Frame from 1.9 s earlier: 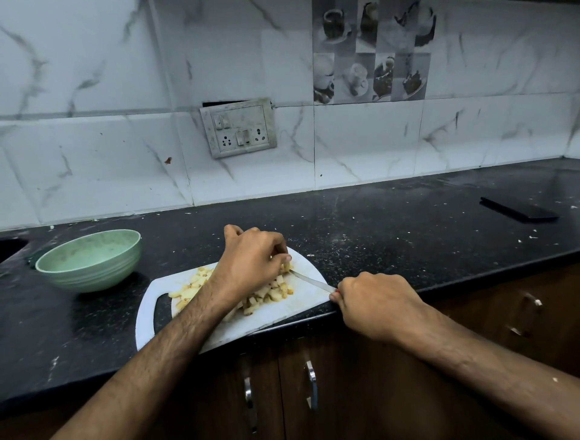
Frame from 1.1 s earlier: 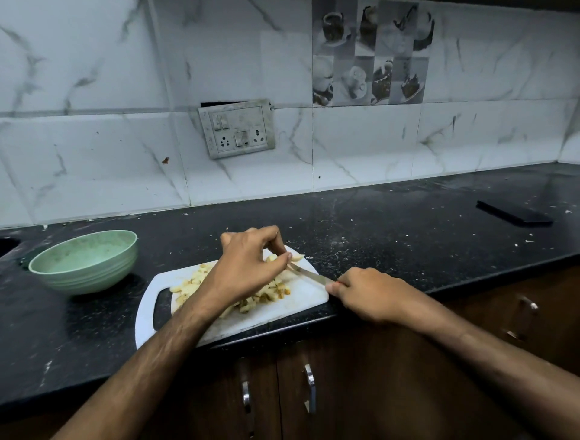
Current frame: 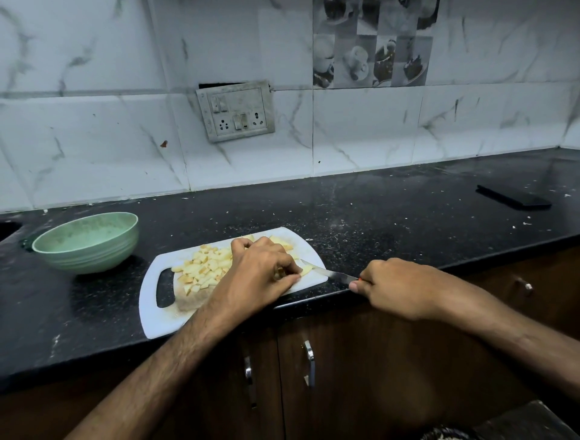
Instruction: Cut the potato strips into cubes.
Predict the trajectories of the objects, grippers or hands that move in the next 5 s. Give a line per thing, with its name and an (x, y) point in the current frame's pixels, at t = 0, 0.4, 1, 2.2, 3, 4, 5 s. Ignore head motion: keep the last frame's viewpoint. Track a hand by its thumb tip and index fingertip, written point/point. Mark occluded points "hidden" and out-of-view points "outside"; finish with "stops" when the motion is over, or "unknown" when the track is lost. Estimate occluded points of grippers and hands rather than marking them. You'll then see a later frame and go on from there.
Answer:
knife with orange handle: (353, 281) (356, 274) (353, 278) (352, 285) (350, 291) (336, 214) (348, 234)
left hand: (300, 276)/(297, 275) (300, 277)/(297, 277) (296, 282)/(298, 277) (289, 280)/(293, 279) (287, 275)/(298, 259) (305, 266)/(305, 265) (293, 251)/(291, 248)
right hand: (348, 279)/(372, 294) (350, 272)/(373, 291) (344, 276)/(367, 294) (342, 282)/(364, 301) (341, 290)/(357, 289) (330, 212)/(335, 238) (342, 233)/(353, 262)

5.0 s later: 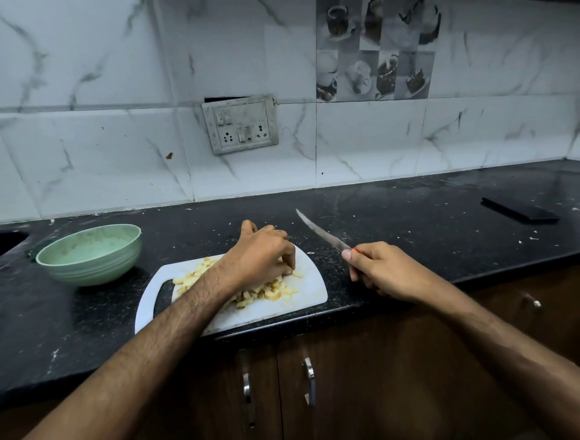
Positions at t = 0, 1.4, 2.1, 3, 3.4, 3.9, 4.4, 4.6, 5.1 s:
knife with orange handle: (349, 249) (343, 279) (339, 287) (341, 288) (371, 255) (330, 229) stops
left hand: (293, 265)/(292, 262) (296, 267)/(288, 270) (295, 268)/(290, 269) (296, 271)/(311, 267) (303, 271)/(305, 269) (299, 268)/(303, 269) (300, 271)/(304, 272) (295, 269)/(298, 270) (268, 237)/(284, 236)
right hand: (343, 248)/(354, 278) (341, 277)/(357, 290) (335, 285)/(348, 293) (341, 289)/(352, 290) (363, 256)/(386, 275) (324, 228)/(331, 251) stops

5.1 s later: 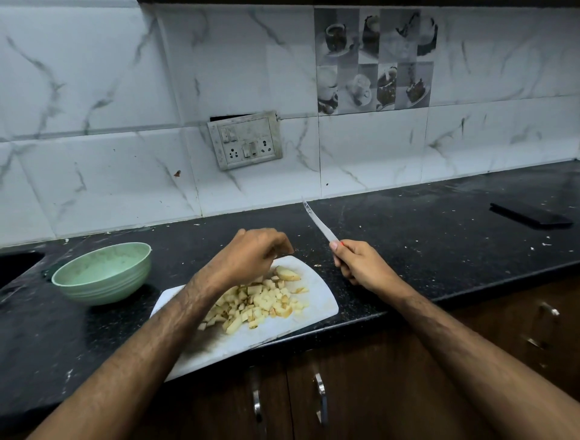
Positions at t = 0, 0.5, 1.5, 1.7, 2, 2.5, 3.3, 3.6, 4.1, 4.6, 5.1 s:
knife with orange handle: (336, 241) (324, 268) (310, 279) (309, 278) (309, 284) (332, 287) (341, 274) (348, 278) (338, 287) stops
left hand: (275, 251)/(290, 250) (290, 275)/(275, 267) (286, 269)/(277, 270) (287, 268)/(275, 270) (287, 269)/(276, 255) (288, 271)/(288, 264) (292, 274)/(285, 272) (295, 274)/(290, 270) (294, 275)/(293, 274) (294, 275)/(291, 274) (295, 276)/(288, 274)
right hand: (331, 240)/(338, 264) (321, 266)/(332, 286) (310, 275)/(320, 280) (308, 281)/(314, 282) (311, 284)/(317, 287) (328, 285)/(342, 289) (336, 272)/(352, 282) (343, 274)/(360, 285) (333, 286)/(346, 292) (336, 286)/(350, 295) (332, 283)/(348, 291)

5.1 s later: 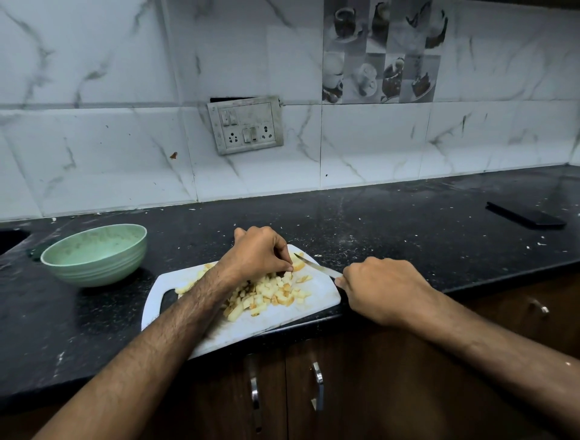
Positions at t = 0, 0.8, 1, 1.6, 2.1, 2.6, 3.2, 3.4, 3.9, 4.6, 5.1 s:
knife with orange handle: (341, 276) (335, 274) (331, 279) (328, 287) (334, 271) (334, 280) (345, 277) (339, 278) (337, 275) (332, 259) (340, 260)
left hand: (296, 265)/(289, 263) (293, 266)/(286, 260) (291, 266)/(284, 252) (291, 266)/(291, 252) (305, 274)/(317, 257) (303, 273)/(314, 253) (287, 269)/(301, 259) (282, 271)/(290, 265) (280, 272)/(292, 274) (286, 265)/(292, 253) (270, 254)/(285, 258)
right hand: (337, 273)/(351, 282) (331, 273)/(342, 278) (326, 278)/(341, 285) (331, 290)/(337, 289) (328, 268)/(340, 273) (326, 277)/(340, 291) (340, 275)/(361, 298) (334, 276)/(355, 298) (333, 274)/(354, 294) (329, 256)/(349, 278) (335, 258)/(355, 283)

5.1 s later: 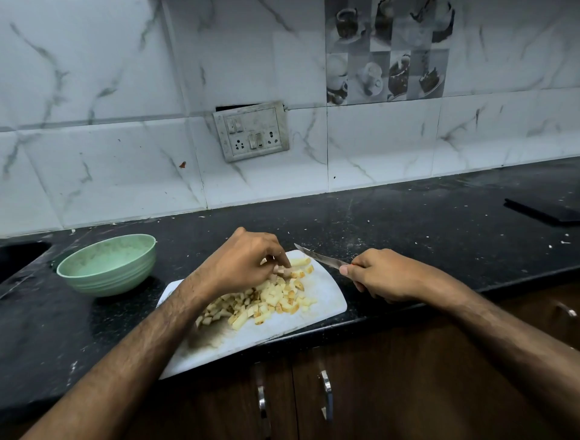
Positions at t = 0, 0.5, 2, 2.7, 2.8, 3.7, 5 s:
knife with orange handle: (344, 266) (354, 274) (332, 262) (319, 270) (318, 270) (320, 272) (317, 276)
right hand: (339, 264)/(361, 289) (352, 270)/(364, 279) (331, 260)/(345, 270) (321, 271)/(326, 270) (319, 273)/(323, 271) (321, 273)/(327, 275) (318, 277)/(325, 279)

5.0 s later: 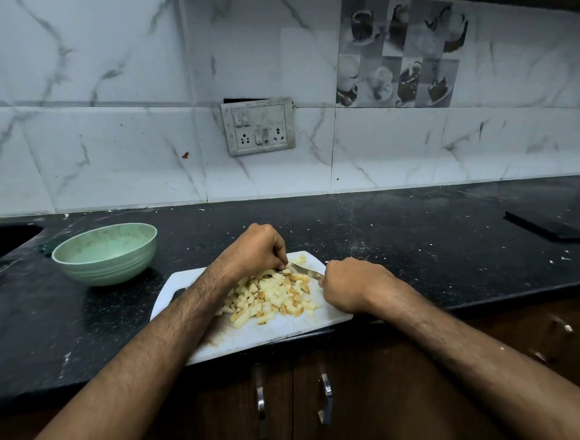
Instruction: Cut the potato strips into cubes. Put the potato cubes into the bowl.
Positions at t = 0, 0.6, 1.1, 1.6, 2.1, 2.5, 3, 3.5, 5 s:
knife with orange handle: (324, 278) (331, 268) (321, 272) (333, 277) (340, 262) (370, 259) (359, 265) (337, 261) (352, 249)
pile of chopped potato pieces: (266, 294) (266, 294) (266, 294) (266, 294) (266, 294) (266, 294) (266, 294) (266, 294) (261, 270)
left hand: (283, 267)/(285, 265) (282, 266)/(285, 254) (282, 265)/(290, 245) (287, 266)/(293, 252) (297, 264)/(315, 256) (275, 261)/(290, 245) (235, 256)/(251, 241) (222, 275)/(230, 265) (227, 260)/(232, 250)
right hand: (325, 278)/(331, 281) (334, 267)/(343, 275) (325, 271)/(336, 285) (335, 272)/(340, 274) (332, 260)/(345, 260) (364, 258)/(382, 260) (369, 274)/(368, 276) (332, 260)/(334, 258) (291, 250)/(284, 246)

